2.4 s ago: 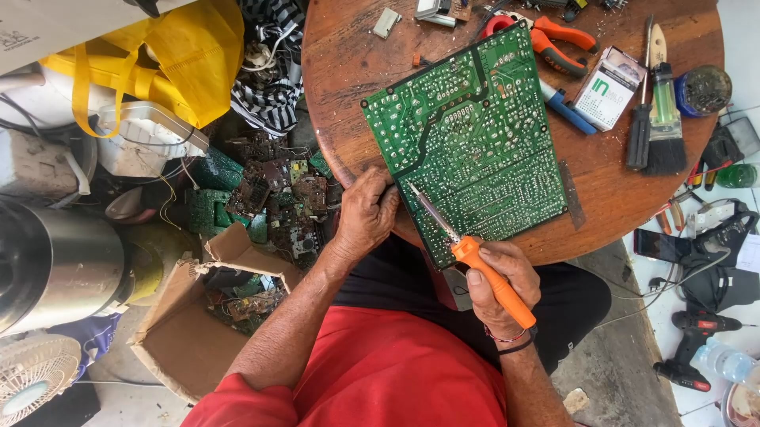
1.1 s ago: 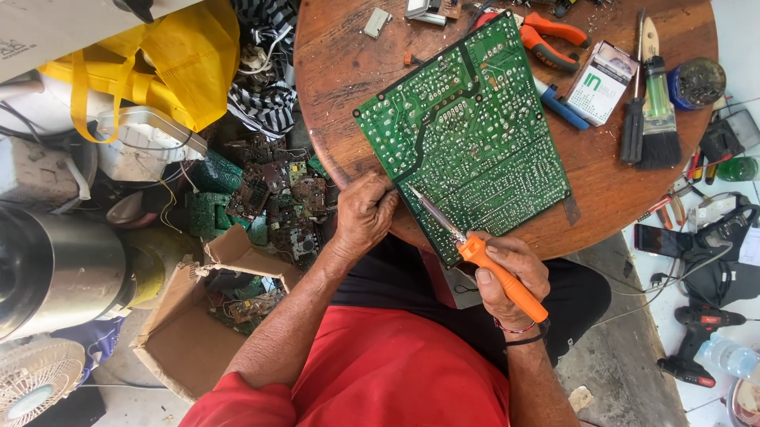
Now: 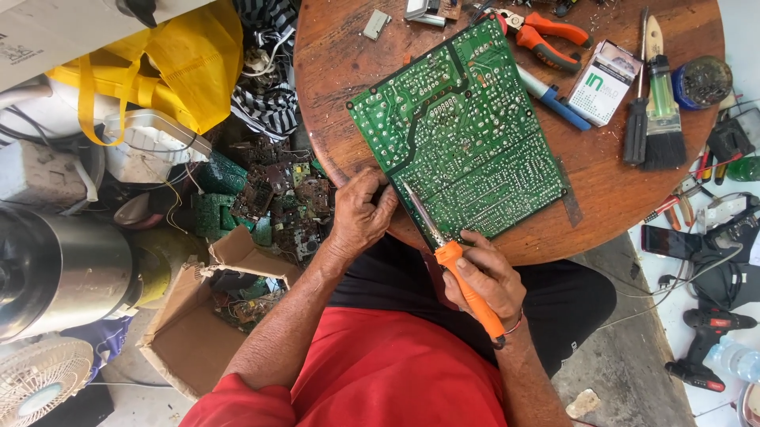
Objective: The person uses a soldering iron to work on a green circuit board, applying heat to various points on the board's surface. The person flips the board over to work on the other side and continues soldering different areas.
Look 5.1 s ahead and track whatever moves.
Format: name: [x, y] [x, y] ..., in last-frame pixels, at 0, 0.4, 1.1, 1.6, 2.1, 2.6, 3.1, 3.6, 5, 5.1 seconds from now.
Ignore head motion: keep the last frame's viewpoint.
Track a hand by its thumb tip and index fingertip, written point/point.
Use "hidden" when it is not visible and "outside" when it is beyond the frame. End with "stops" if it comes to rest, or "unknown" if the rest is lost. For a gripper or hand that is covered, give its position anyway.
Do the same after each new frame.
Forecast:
green circuit board with tan component side: [457, 135] [454, 133] [447, 138] [446, 143] stops
orange-handled soldering iron: [450, 255] [438, 251] [445, 244] [460, 232] [509, 230] [527, 216] [496, 316] [489, 322] [483, 319] [483, 319]
left hand: [395, 182]/[390, 187] [387, 176]/[386, 182] [388, 176]/[385, 180] [387, 178]/[389, 183] [413, 214]/[422, 213] [406, 225]/[411, 227] [420, 231]/[417, 220] [420, 233]/[421, 223] [420, 229]/[417, 219] [418, 233]/[413, 220]
right hand: [446, 274]/[454, 262] [432, 269]/[439, 259] [425, 267]/[437, 255] [442, 246]/[443, 244] [485, 249]/[499, 242] [501, 241]/[521, 229] [496, 343]/[510, 327] [487, 347]/[502, 334] [479, 344]/[494, 331] [480, 345]/[494, 330]

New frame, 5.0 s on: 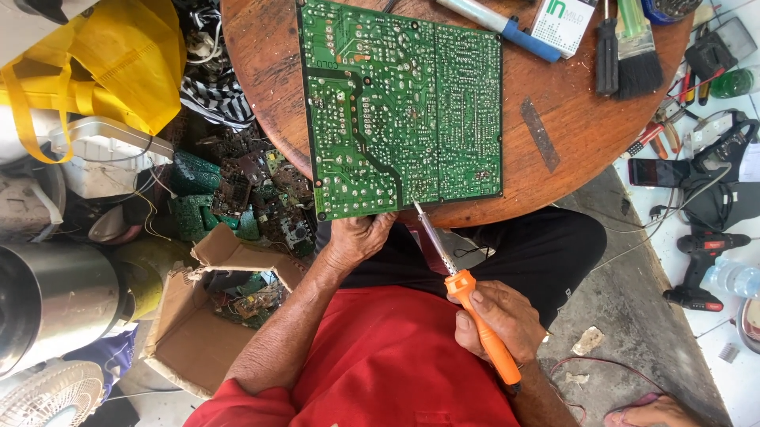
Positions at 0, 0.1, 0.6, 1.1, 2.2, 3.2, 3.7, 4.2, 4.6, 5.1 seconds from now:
orange-handled soldering iron: [461, 286] [460, 285] [459, 283] [459, 281] [459, 281] [460, 280] [463, 280] [461, 279] [459, 278] [489, 173]
left hand: [391, 201]/[386, 191] [390, 205]/[382, 193] [385, 203]/[391, 190] [377, 200]/[384, 183] [393, 196]/[386, 184] [393, 196]/[391, 182] [393, 196]/[386, 184] [393, 196]/[389, 191] [392, 196]/[386, 184] [393, 188]/[377, 220]
right hand: [460, 312]/[472, 296] [461, 312]/[472, 296] [459, 309]/[470, 293] [459, 308]/[469, 293] [458, 308]/[469, 291] [463, 306]/[474, 290] [465, 307]/[474, 290] [462, 307]/[472, 291] [460, 304]/[468, 290] [459, 196]/[470, 193]

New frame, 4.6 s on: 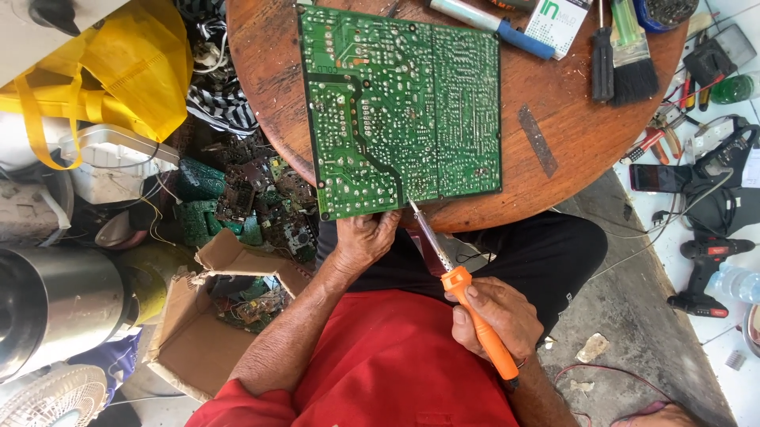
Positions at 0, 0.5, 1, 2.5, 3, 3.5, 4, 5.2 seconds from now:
green circuit board with tan component side: [403, 111] [388, 118] [361, 130] [362, 136] [363, 135] [370, 127] [371, 129] [400, 142]
orange-handled soldering iron: [457, 281] [485, 178] [487, 135] [448, 184] [437, 201] [507, 135] [501, 148] [470, 285]
left hand: [392, 201]/[386, 189] [392, 193]/[377, 225] [363, 167]/[352, 163] [351, 178]/[340, 176] [352, 180]/[335, 189] [375, 154]/[362, 155] [378, 158]/[366, 162] [386, 222]/[368, 215]
right hand: [458, 307]/[466, 293] [457, 201]/[467, 197] [464, 162]/[465, 159] [436, 203]/[425, 205] [426, 217]/[416, 220] [480, 168]/[495, 160] [473, 173]/[486, 169] [482, 313]/[497, 289]

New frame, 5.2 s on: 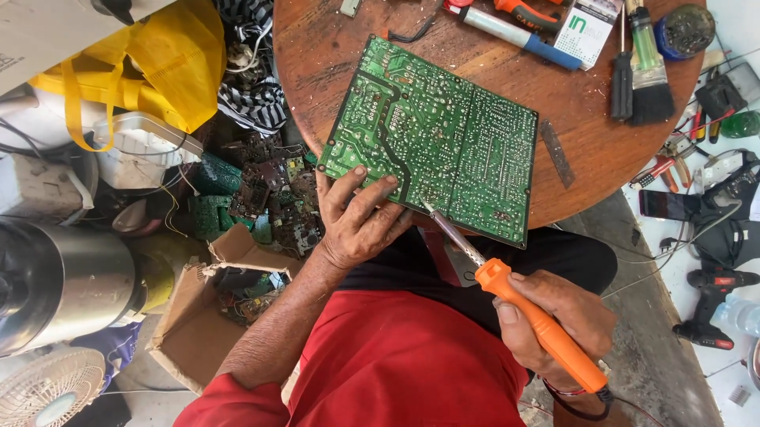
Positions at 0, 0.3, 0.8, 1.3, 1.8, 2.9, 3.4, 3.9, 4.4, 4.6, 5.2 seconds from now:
orange-handled soldering iron: [494, 276] [493, 278] [493, 279] [490, 280] [489, 280] [481, 279] [481, 277] [478, 275] [476, 274] [475, 273] [468, 269]
left hand: [413, 215]/[396, 207] [413, 217]/[396, 211] [413, 214]/[396, 210] [413, 213]/[398, 204] [409, 212]/[394, 205] [410, 210]/[395, 206] [413, 206]/[399, 198] [410, 204]/[399, 195] [409, 202]/[396, 196] [409, 202]/[396, 197] [404, 196]/[390, 200]
right hand: [504, 303]/[520, 282] [503, 303]/[517, 282] [502, 306]/[514, 287] [501, 309]/[515, 291] [499, 308]/[512, 291] [487, 305]/[500, 287] [488, 301]/[499, 284] [484, 300]/[497, 283] [482, 298]/[494, 281] [481, 296]/[491, 283] [470, 293]/[482, 275]

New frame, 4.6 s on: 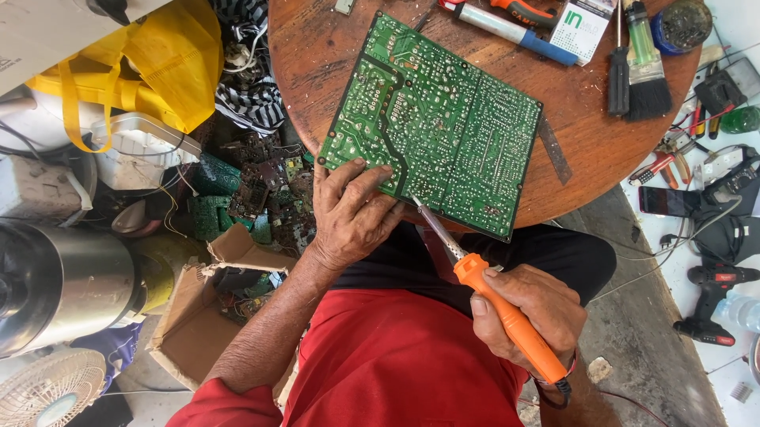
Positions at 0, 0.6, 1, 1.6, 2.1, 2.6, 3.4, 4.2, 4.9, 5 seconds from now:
green circuit board with tan component side: [432, 126] [432, 129] [431, 129] [431, 129] [431, 127] [415, 125] [402, 102] [409, 82] [426, 97] [431, 105]
orange-handled soldering iron: [471, 269] [464, 266] [459, 260] [449, 252] [443, 250] [480, 192] [487, 155] [509, 126] [506, 150] [506, 159]
left hand: [405, 199]/[392, 194] [401, 193]/[386, 198] [398, 192]/[389, 195] [395, 191]/[382, 198] [394, 193]/[381, 201] [392, 191]/[383, 194] [401, 158]/[386, 147] [422, 124]/[416, 117] [419, 173]/[404, 152] [423, 167]/[411, 148]
right hand: [477, 293]/[488, 279] [467, 290]/[478, 272] [461, 283]/[472, 265] [451, 274]/[461, 256] [445, 272]/[455, 252] [454, 222]/[464, 208] [465, 181]/[472, 169] [485, 153]/[502, 136] [477, 176]/[495, 161] [474, 186]/[493, 172]

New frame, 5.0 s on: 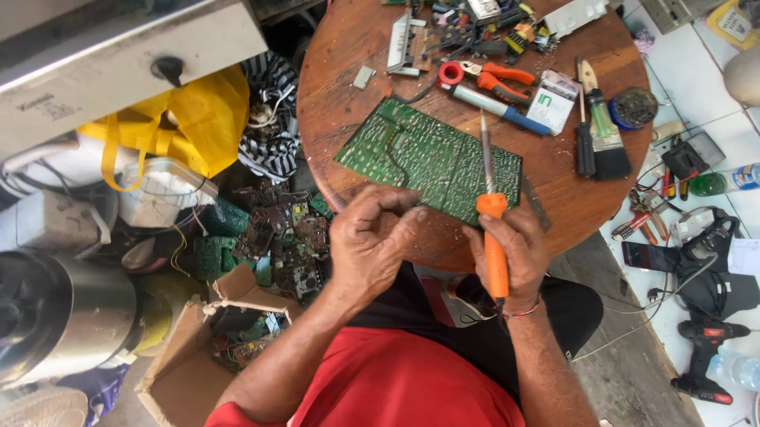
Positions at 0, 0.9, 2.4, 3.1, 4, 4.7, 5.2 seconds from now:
green circuit board with tan component side: [430, 160] [443, 175] [458, 156] [471, 139] [466, 175] [501, 170] [509, 135]
orange-handled soldering iron: [492, 205] [480, 238] [583, 152] [594, 121] [629, 199] [669, 198] [663, 211]
left hand: [424, 207]/[415, 192] [444, 21]/[446, 3] [459, 166]/[456, 159] [467, 145]/[467, 134] [496, 198]/[489, 193] [599, 288]/[598, 276] [604, 264]/[607, 253]
right hand: [466, 227]/[482, 216] [459, 252]/[475, 246] [554, 173]/[596, 159] [574, 140]/[611, 124] [591, 220]/[638, 221] [660, 228]/[686, 218] [651, 235]/[676, 222]

